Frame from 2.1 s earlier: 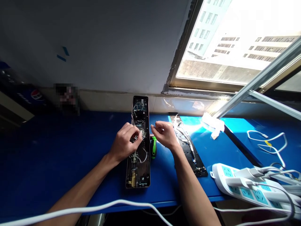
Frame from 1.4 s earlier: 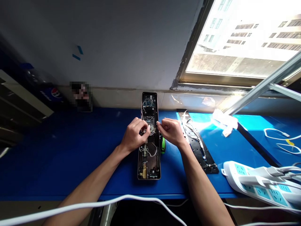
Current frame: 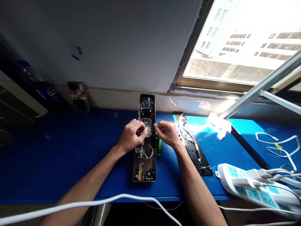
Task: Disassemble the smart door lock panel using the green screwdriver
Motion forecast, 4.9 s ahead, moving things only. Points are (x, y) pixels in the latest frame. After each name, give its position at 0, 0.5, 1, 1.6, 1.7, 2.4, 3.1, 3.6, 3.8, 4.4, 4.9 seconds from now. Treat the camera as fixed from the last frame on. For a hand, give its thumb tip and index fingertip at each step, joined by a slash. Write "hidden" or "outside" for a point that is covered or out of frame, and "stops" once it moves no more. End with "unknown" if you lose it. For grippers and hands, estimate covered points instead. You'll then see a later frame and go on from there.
black smart door lock panel: (146, 137) (146, 137) (146, 137) (146, 137) (146, 137) (143, 140) (142, 153) (152, 160) (154, 160) (155, 161) (154, 156)
green and black screwdriver: (159, 143) (159, 143) (159, 143) (159, 143) (160, 142) (166, 129) (181, 119) (187, 117) (185, 119) (193, 111) (194, 96)
left hand: (147, 128)/(143, 134) (146, 128)/(143, 133) (146, 128)/(143, 134) (144, 124)/(143, 124) (143, 123)/(142, 118) (140, 121)/(136, 113) (141, 121)/(137, 110) (147, 127)/(144, 114) (149, 127)/(146, 114) (149, 129)/(146, 113) (152, 118)/(158, 116)
right hand: (155, 125)/(165, 132) (155, 125)/(165, 132) (157, 125)/(167, 131) (159, 135)/(164, 137) (158, 139)/(164, 140) (162, 129)/(166, 127) (178, 114)/(184, 110) (181, 111)/(184, 107) (178, 114)/(181, 110) (184, 102)/(187, 98) (187, 85)/(192, 79)

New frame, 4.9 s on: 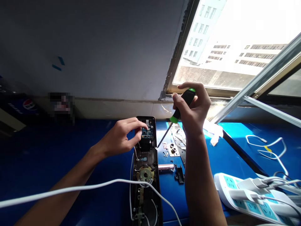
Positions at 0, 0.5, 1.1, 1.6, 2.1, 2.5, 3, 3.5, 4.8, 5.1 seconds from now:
green and black screwdriver: (179, 112) (171, 110) (172, 109) (169, 110) (165, 108) (169, 108) (160, 93) (138, 94) (133, 98) (135, 101)
left hand: (140, 131)/(147, 129) (145, 138)/(146, 132) (142, 134)/(145, 127) (142, 135)/(145, 130) (141, 135)/(146, 130) (142, 133)/(144, 128) (138, 123)/(140, 118) (138, 130)/(143, 116) (139, 132)/(142, 119) (140, 132)/(142, 119)
right hand: (174, 96)/(178, 90) (178, 91)/(183, 91) (181, 91)/(186, 92) (175, 92)/(181, 94) (165, 91)/(176, 87) (170, 89)/(184, 95) (160, 97)/(187, 64) (141, 105)/(151, 72) (141, 103)/(140, 78) (149, 100)/(140, 78)

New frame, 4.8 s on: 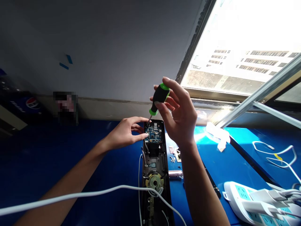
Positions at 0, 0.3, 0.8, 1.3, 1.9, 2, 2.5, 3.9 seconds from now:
green and black screwdriver: (157, 102) (159, 104) (162, 108) (160, 107) (161, 108) (161, 107) (157, 107) (185, 129)
left hand: (150, 136)/(151, 122) (150, 136)/(152, 122) (150, 136)/(152, 122) (150, 136)/(152, 122) (151, 135)/(152, 122) (151, 135)/(152, 122) (150, 134)/(151, 122) (167, 148)/(173, 145)
right hand: (159, 106)/(162, 80) (169, 104)/(163, 79) (165, 106)/(162, 85) (170, 105)/(162, 82) (162, 108)/(162, 83) (164, 107)/(162, 82) (160, 108)/(151, 89) (181, 127)/(181, 118)

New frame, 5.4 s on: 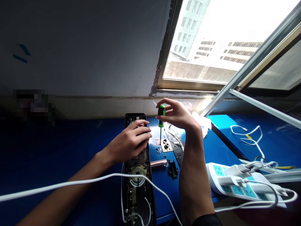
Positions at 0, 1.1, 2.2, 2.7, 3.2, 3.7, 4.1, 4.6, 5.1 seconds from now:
green and black screwdriver: (161, 121) (167, 114) (165, 100) (164, 100) (161, 101) (159, 100) (154, 91) (150, 88) (148, 88)
left hand: (147, 140)/(153, 137) (142, 135)/(152, 131) (135, 123)/(140, 119) (139, 129)/(140, 125) (138, 130)/(143, 121) (138, 131)/(145, 119) (138, 130)/(143, 111) (139, 127)/(139, 116) (139, 128)/(140, 120)
right hand: (158, 119)/(158, 110) (164, 111)/(165, 102) (168, 90)/(175, 84) (168, 91)/(175, 84) (163, 93)/(171, 82) (159, 93)/(167, 79) (150, 95)/(164, 70) (149, 95)/(158, 67) (146, 98)/(154, 68)

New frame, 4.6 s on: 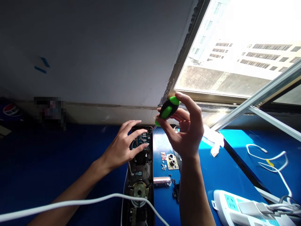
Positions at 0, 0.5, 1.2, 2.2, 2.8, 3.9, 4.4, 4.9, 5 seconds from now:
green and black screwdriver: (164, 114) (162, 114) (165, 114) (166, 114) (168, 114) (163, 113) (162, 117) (160, 118) (164, 122)
left hand: (146, 143)/(147, 132) (146, 145)/(148, 135) (146, 146)/(148, 136) (147, 145)/(148, 138) (147, 145)/(148, 135) (146, 145)/(149, 133) stops
right hand: (162, 120)/(176, 95) (158, 121)/(172, 97) (161, 119)/(177, 95) (162, 118)/(181, 95) (163, 119)/(186, 97) (154, 121)/(170, 98) (166, 118)/(167, 98) (164, 119)/(164, 102) (162, 119)/(164, 105)

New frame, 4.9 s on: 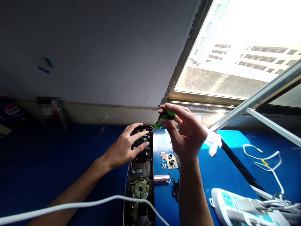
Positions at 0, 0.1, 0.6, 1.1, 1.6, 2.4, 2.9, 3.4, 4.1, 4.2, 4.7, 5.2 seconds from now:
green and black screwdriver: (162, 119) (166, 124) (162, 114) (168, 118) (165, 114) (174, 138) (170, 139) (180, 124) (175, 123) stops
left hand: (147, 144)/(149, 133) (146, 144)/(149, 133) (145, 143)/(148, 132) (145, 143)/(147, 131) (146, 143)/(148, 132) (151, 152)/(155, 143) (154, 159)/(160, 153) (148, 150)/(151, 144) (147, 148)/(148, 146) (147, 147)/(148, 145) (146, 144)/(147, 143) (147, 145)/(147, 141)
right hand: (165, 121)/(166, 105) (164, 120)/(166, 108) (168, 119)/(166, 99) (168, 118)/(172, 103) (164, 119)/(166, 99) (169, 142)/(171, 131) (165, 142)/(167, 131) (178, 118)/(187, 105) (176, 115)/(189, 103) (176, 115)/(188, 103) (177, 114)/(189, 103) (179, 113)/(190, 103)

